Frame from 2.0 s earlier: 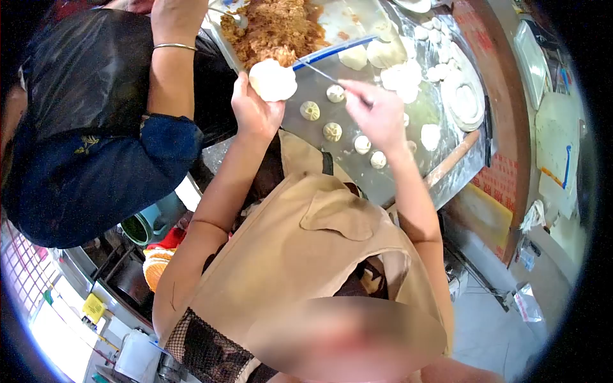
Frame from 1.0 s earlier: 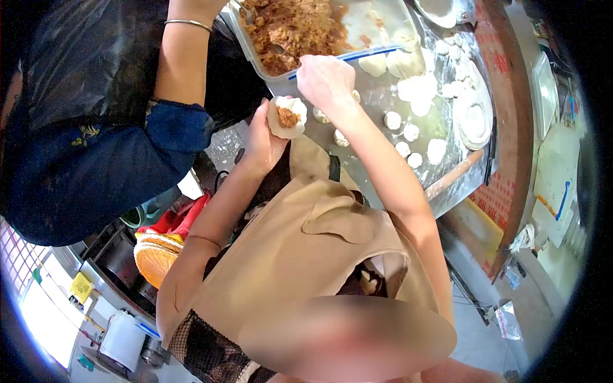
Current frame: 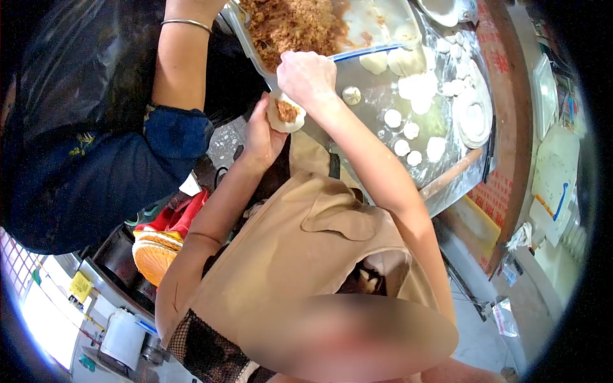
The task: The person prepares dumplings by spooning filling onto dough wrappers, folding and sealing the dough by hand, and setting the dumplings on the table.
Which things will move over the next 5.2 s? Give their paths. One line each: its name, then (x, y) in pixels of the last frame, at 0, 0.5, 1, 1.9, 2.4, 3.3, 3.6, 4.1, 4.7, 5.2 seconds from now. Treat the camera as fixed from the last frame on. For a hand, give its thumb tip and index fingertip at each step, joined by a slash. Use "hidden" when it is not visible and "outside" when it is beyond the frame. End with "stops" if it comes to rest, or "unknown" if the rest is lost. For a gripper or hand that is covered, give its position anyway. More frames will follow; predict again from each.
metal spoon: (296, 55) (297, 56) (294, 63) (302, 60) (367, 102) hidden hidden hidden hidden (405, 114)
white dough dumpling wrapper: (286, 112) (291, 111) (292, 114) (294, 106) (338, 85) (403, 128) (409, 138) (413, 149) stops
left hand: (263, 95)/(282, 89) (270, 93)/(294, 90) (271, 96)/(293, 92) (272, 90)/(295, 85) (302, 59)/(342, 62) (412, 122)/(415, 114) (419, 136)/(418, 131) (421, 144)/(418, 136) (420, 146)/(417, 139) (424, 145)/(429, 138)
right hand: (283, 66)/(290, 70) (328, 67)/(320, 64) (309, 67)/(312, 69) (337, 60)/(328, 58) (394, 146)/(393, 130) (423, 135)/(416, 128) (422, 152)/(421, 145) (427, 159)/(429, 153) (426, 162)/(428, 160) (425, 162)/(427, 161)

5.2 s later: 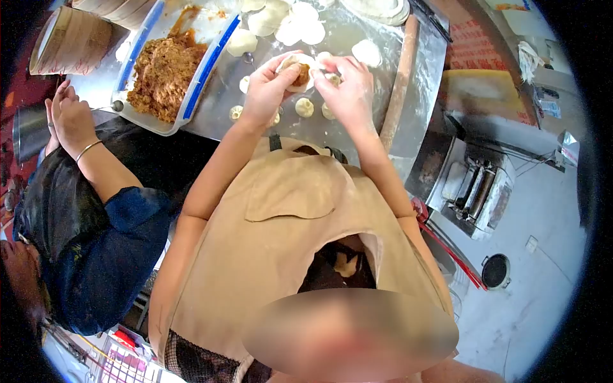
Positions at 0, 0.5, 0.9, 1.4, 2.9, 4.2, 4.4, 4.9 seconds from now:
left hand: (294, 64)/(301, 54) (293, 69)/(300, 63) (293, 75)/(301, 75) (291, 64)/(297, 54) (283, 65)/(288, 55) (278, 43)/(294, 66) (274, 42)/(300, 69) (261, 45)/(295, 64)
right hand: (319, 74)/(322, 72) (308, 72)/(312, 69) (308, 75)/(312, 72) (307, 75)/(311, 74) (299, 72)/(303, 74) (294, 77)/(300, 76) (296, 78)/(302, 76) (294, 73)/(300, 76)

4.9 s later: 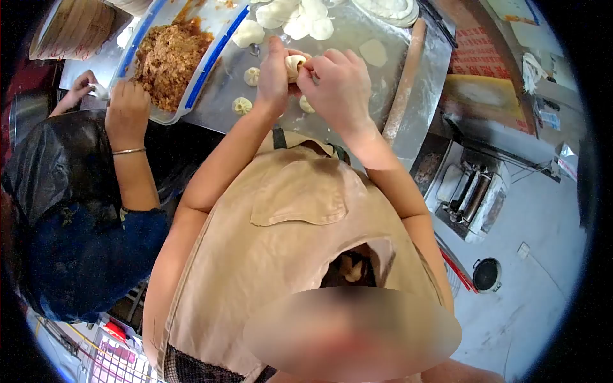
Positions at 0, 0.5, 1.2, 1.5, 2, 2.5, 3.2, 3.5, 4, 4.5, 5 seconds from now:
metal spoon: (258, 56) (258, 56) (258, 56) (258, 56) (258, 56) (258, 56) (258, 56) (258, 56) (268, 83) (277, 60) (177, 42)
white dough dumpling wrapper: (296, 68) (299, 67) (306, 72) (303, 69) (301, 79) (341, 53) (341, 44) stops
white dough dumpling wrapper: (374, 53) (374, 53) (374, 53) (374, 53) (374, 53) (374, 53) (374, 54) (365, 46) (238, 146) (216, 141) (198, 118)
left hand: (274, 38)/(307, 59) (289, 29)/(313, 63) (297, 27)/(318, 70) (276, 33)/(318, 63) (273, 53)/(308, 67) (318, 15)/(343, 31) (208, 79)/(230, 73) (247, 104)/(253, 98) (240, 137)/(245, 122) (216, 132)/(222, 118) (198, 111)/(206, 101)
right hand: (307, 68)/(313, 72) (312, 66)/(318, 68) (317, 73)/(313, 65) (317, 66)/(322, 60) (307, 83)/(311, 84) (341, 58)/(347, 37) (366, 56)/(379, 61) (359, 43)/(366, 42) (260, 75)/(264, 74) (275, 69)/(278, 67) (185, 45)/(189, 44)

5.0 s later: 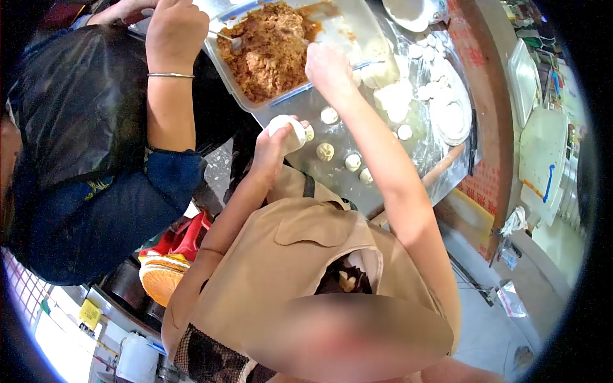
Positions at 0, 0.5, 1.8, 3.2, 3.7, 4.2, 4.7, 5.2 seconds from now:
metal spoon: (305, 42) hidden hidden (327, 65) (334, 69) (355, 117) (329, 92) hidden
white dough dumpling wrapper: (286, 132) (283, 124) (278, 128) (268, 120) (278, 102) (336, 105) (311, 140) (297, 128)
left hand: (289, 126)/(296, 119) (283, 115)/(293, 110) (280, 120)/(287, 115) (259, 110)/(265, 98) (257, 88)/(273, 75) (305, 81)/(334, 73) (295, 122)/(312, 123) (281, 114)/(299, 113)
right hand: (314, 57)/(316, 57) (310, 75)/(313, 74) (326, 71)/(325, 72) (353, 68)/(342, 71) (362, 79)/(347, 79) (366, 146)/(369, 126) (349, 115)/(347, 105) (314, 72)/(316, 73)

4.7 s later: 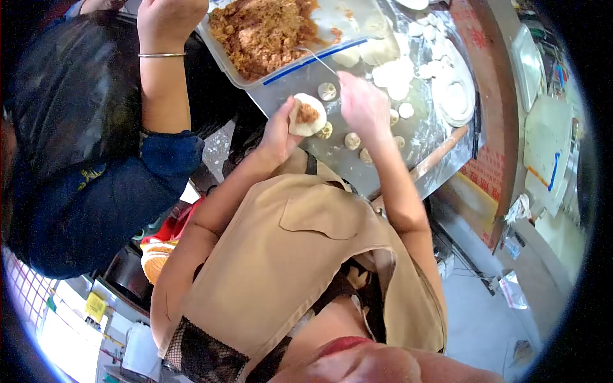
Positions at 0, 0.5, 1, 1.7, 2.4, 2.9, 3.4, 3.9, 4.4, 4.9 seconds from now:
metal spoon: (324, 64) hidden hidden (339, 91) (369, 120) (388, 141) stops
white dough dumpling wrapper: (306, 115) (292, 105) (294, 103) (305, 86) (366, 113) (391, 165) (390, 173) (391, 174) (392, 179) (350, 134)
left hand: (289, 97)/(308, 98) (275, 89)/(295, 89) (277, 89)/(294, 88) (267, 68)/(306, 66) (372, 110)/(380, 101) (400, 163)/(402, 150) (396, 171)/(397, 160) (397, 169)/(399, 159) (400, 176)/(407, 162) (344, 140)/(350, 128)
right hand: (345, 88)/(343, 78) (308, 47)/(311, 47) (308, 52)/(306, 52) (365, 112)/(359, 103) (389, 120)/(380, 116) (405, 171)/(409, 165) (405, 183)/(408, 183) (406, 181)/(407, 184) (402, 187)/(404, 188) (356, 149)/(360, 149)

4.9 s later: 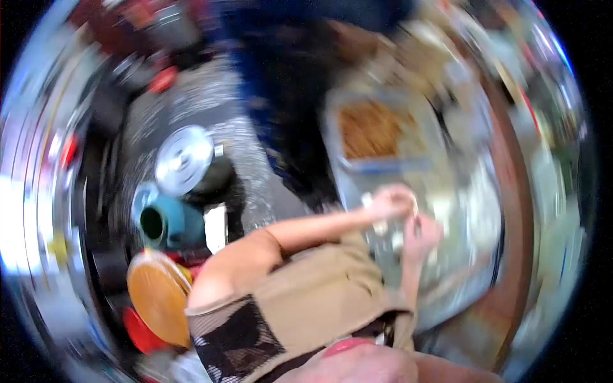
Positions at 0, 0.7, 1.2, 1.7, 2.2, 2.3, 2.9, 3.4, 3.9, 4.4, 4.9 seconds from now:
white dough dumpling wrapper: (412, 205) (312, 191) (347, 201) (446, 249) (449, 269) (448, 268) (445, 256) (439, 258) (441, 256) (446, 257) (441, 252)
left hand: (408, 207)/(413, 201) (312, 192)/(316, 182) (349, 203)/(352, 200) (447, 247)/(447, 246) (449, 265)/(445, 266) (445, 268)/(443, 267) (448, 253)/(453, 254) (444, 256)/(442, 259) (440, 252)/(444, 252) (455, 246)/(451, 251) (449, 236)/(444, 253)
right hand: (413, 218)/(416, 218) (326, 198)/(330, 195) (354, 207)/(355, 203) (447, 258)/(450, 260) (449, 277)/(452, 280) (449, 277)/(451, 279) (449, 267)/(449, 272) (442, 263)/(442, 268) (442, 262)/(441, 267) (447, 264)/(446, 268) (444, 260)/(444, 262)

